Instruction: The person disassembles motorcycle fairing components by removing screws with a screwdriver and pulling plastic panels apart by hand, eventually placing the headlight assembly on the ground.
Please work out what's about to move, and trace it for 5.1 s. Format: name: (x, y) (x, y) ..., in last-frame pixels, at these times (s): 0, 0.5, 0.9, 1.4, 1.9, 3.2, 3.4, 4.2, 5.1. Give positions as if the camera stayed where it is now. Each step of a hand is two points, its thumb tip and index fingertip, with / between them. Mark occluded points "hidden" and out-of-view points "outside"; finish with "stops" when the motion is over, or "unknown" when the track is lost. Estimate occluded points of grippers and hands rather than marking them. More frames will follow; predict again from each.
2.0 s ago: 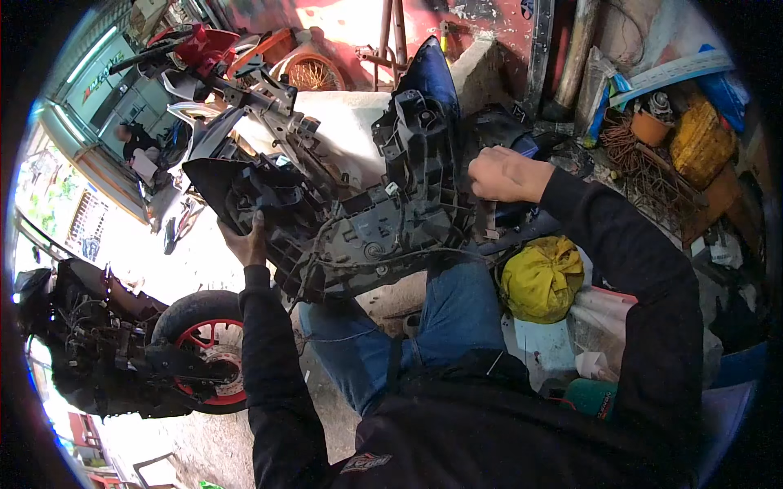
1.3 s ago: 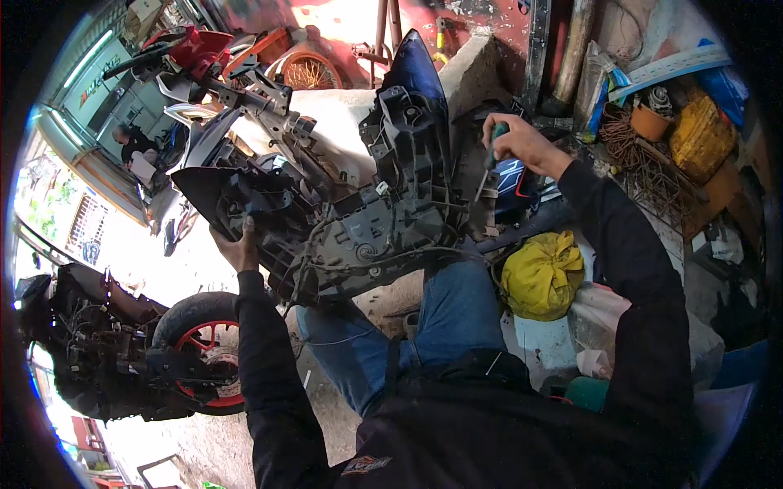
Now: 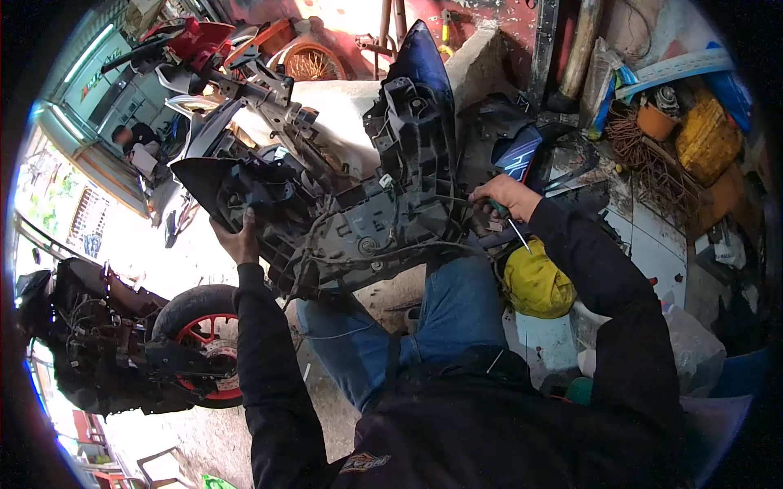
blue and black front fairing: (343, 202) (337, 206) (335, 209) (338, 214) (324, 207) (259, 161) (277, 156) (291, 181) (293, 180)
headlight assembly with wiring: (367, 227) (356, 236) (349, 242) (343, 241) (332, 252) (353, 245) (363, 243) (349, 263) (340, 275)
green-handled screwdriver: (509, 220) (441, 232) (390, 228) hidden hidden hidden hidden hidden hidden
left hand: (250, 207)/(220, 202) (253, 205)/(220, 203) (253, 205)/(219, 205) (243, 209)/(230, 205) (203, 221)/(225, 208) (101, 195)/(102, 170) (120, 190)/(136, 162) (170, 211)/(176, 187) (165, 222)/(180, 192)
right hand: (470, 196)/(474, 203) (438, 246)/(435, 238) (390, 237)/(387, 221) (359, 195)/(361, 191) (352, 205)/(343, 203) (352, 222)/(355, 222) (358, 230)/(361, 229) (334, 240)/(329, 231) (333, 251)/(331, 247)

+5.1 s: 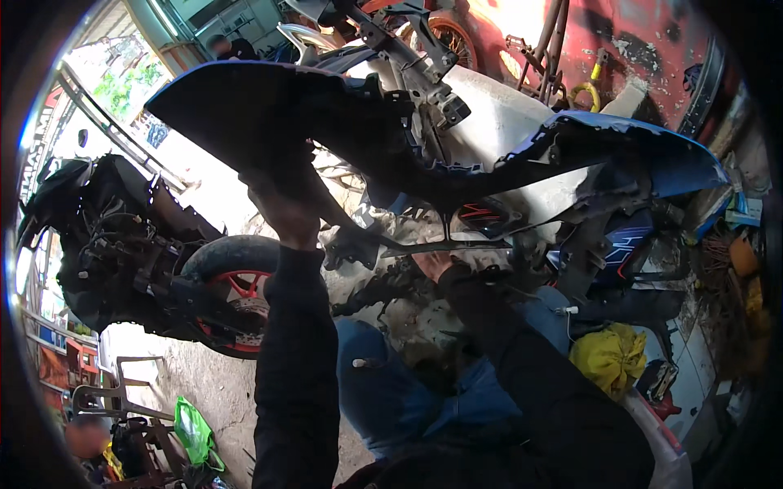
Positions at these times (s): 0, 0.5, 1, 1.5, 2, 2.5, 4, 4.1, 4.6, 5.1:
blue and black front fairing: (438, 186) (459, 197) (462, 217) (461, 191) (452, 227) (479, 277) (475, 324) (477, 322) (469, 337) (473, 333)
headlight assembly with wiring: (418, 284) (425, 283) (435, 289) (468, 278) stops
green-handled screwdriver: hidden hidden hidden (510, 277) (501, 218) (552, 202) (637, 194) (633, 195) (626, 200) (635, 201)
left hand: (248, 172)/(279, 136) (267, 184)/(303, 147) (271, 175)/(303, 145) (247, 142)/(289, 119) (293, 146)/(335, 145) (323, 170)/(357, 176) (335, 172)/(362, 183) (339, 174)/(365, 185) (338, 180)/(362, 192) (342, 177)/(366, 186)
right hand: (417, 252)/(417, 246) (421, 252)/(421, 247) (424, 277)/(430, 268) (477, 230)/(479, 228) (503, 192)/(504, 174) (537, 207)/(544, 192) (619, 200)/(623, 201) (613, 200)/(616, 198) stops

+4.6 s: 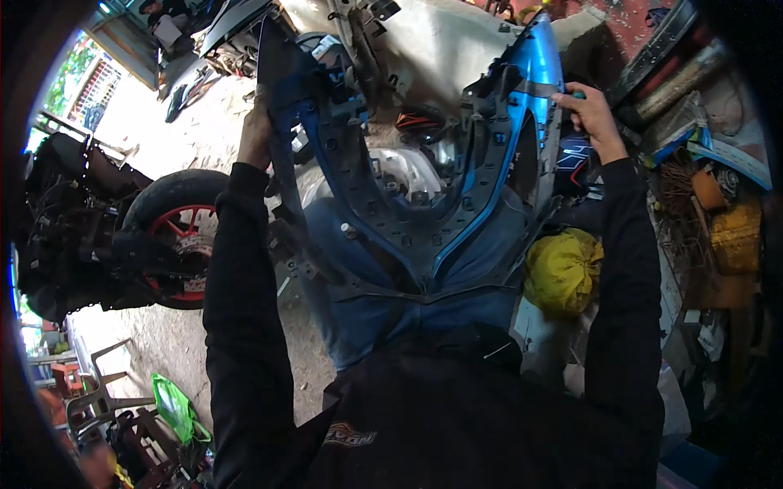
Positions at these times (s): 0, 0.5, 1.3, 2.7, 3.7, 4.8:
blue and black front fairing: (414, 235) (418, 230) (416, 218) (416, 188) (408, 206) (405, 210)
green-handled screwdriver: (576, 97) (585, 98) (599, 90) (601, 81) (578, 87) (559, 84)
left hand: (262, 88)/(289, 101) (264, 83)/(292, 92) (255, 84)/(282, 79) (235, 71)/(272, 64) (247, 75)/(281, 79) (237, 95)/(271, 96)
right hand: (558, 97)/(559, 94) (564, 95)/(566, 94) (576, 85)/(577, 81) (581, 72)/(584, 64) (559, 85)/(560, 79) (539, 86)/(544, 73)

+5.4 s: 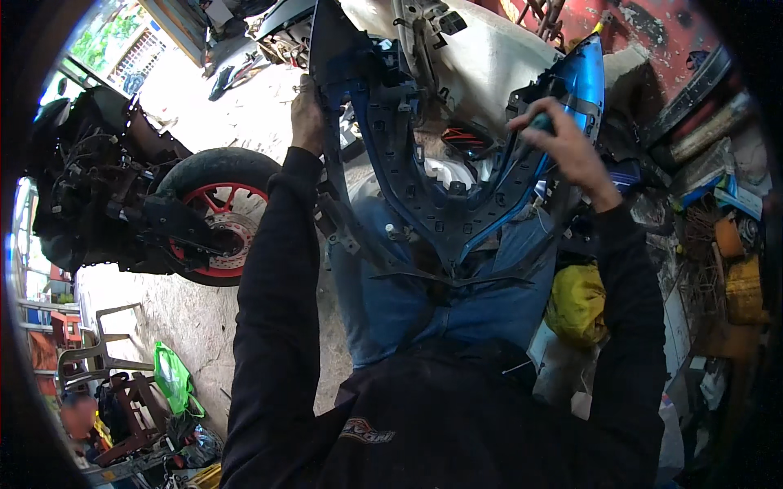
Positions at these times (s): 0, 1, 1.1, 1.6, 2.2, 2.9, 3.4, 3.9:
blue and black front fairing: (450, 220) (448, 223) (449, 222) (451, 220) (442, 213) (434, 223) (433, 225) (427, 233)
green-handled screwdriver: (536, 127) (488, 236) hidden hidden hidden hidden hidden hidden
left hand: (304, 76)/(335, 85) (303, 75)/(332, 84) (303, 74)/(333, 83) (329, 91)/(354, 90) (398, 148)/(409, 141) (405, 140)/(407, 150) (414, 138)/(419, 144) (414, 139)/(418, 141)
right hand: (533, 129)/(532, 112) (495, 242)/(487, 227) (476, 233)/(472, 217) (462, 202)/(464, 182) (448, 163)/(458, 147) (438, 131)/(446, 143) (448, 119)/(458, 139) (458, 124)/(459, 139)

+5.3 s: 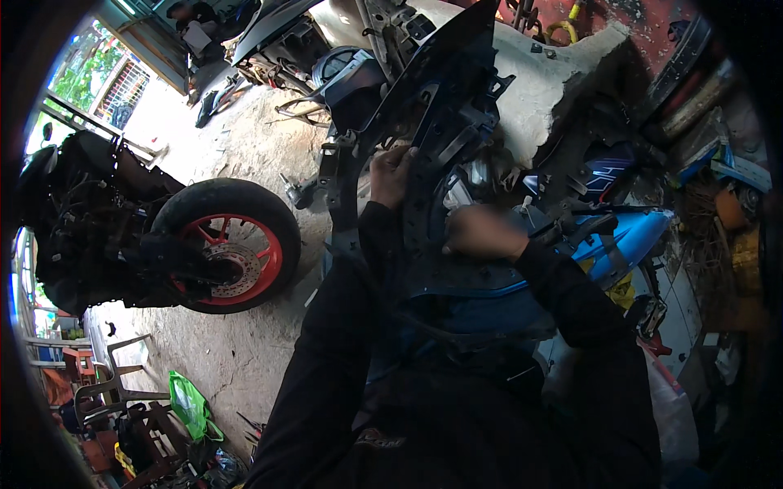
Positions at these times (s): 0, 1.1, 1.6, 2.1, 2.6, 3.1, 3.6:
blue and black front fairing: (428, 263) (434, 244) (436, 241) (431, 241) (429, 244) (437, 248) (439, 259)
left hand: (414, 152)/(414, 150) (418, 153)/(414, 148) (417, 156)/(414, 151) (410, 160)/(410, 155) (412, 83)/(418, 65) (462, 117)/(460, 90) (455, 140)/(445, 106)
right hand: (448, 247)/(452, 233) (469, 148)/(476, 162) (492, 79)/(496, 53) (495, 86)/(489, 68) (482, 84)/(478, 60) (477, 94)/(483, 75) (465, 120)/(470, 97)

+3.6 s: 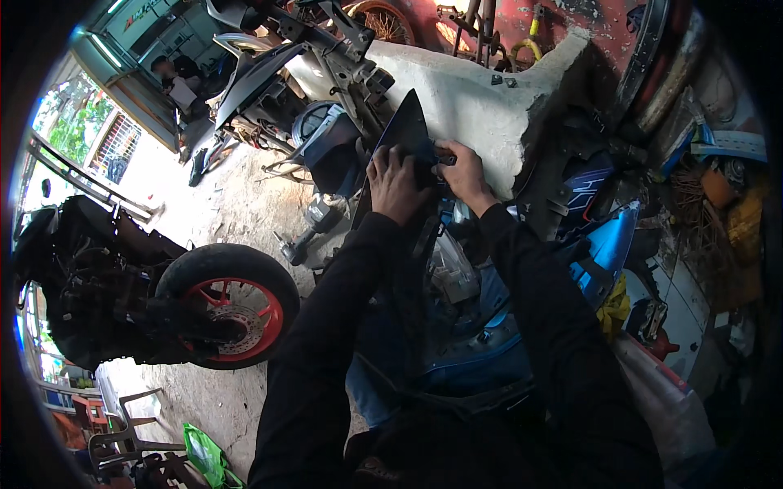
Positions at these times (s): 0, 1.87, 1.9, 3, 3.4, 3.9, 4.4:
blue and black front fairing: (426, 306) (420, 315) (418, 316) (420, 322) (424, 317) (423, 307) (428, 291)
left hand: (427, 190)/(412, 158) (372, 204)/(384, 178) (370, 205)/(383, 178) (367, 209)/(377, 198) (374, 216)/(384, 201) (373, 210)/(381, 196) (361, 171)/(386, 191)
right hand: (434, 167)/(437, 143) (398, 176)/(395, 148) (396, 176)/(395, 150) (361, 220)/(384, 198) (365, 230)/(368, 212) (365, 231)/(364, 213) (372, 213)/(368, 202)

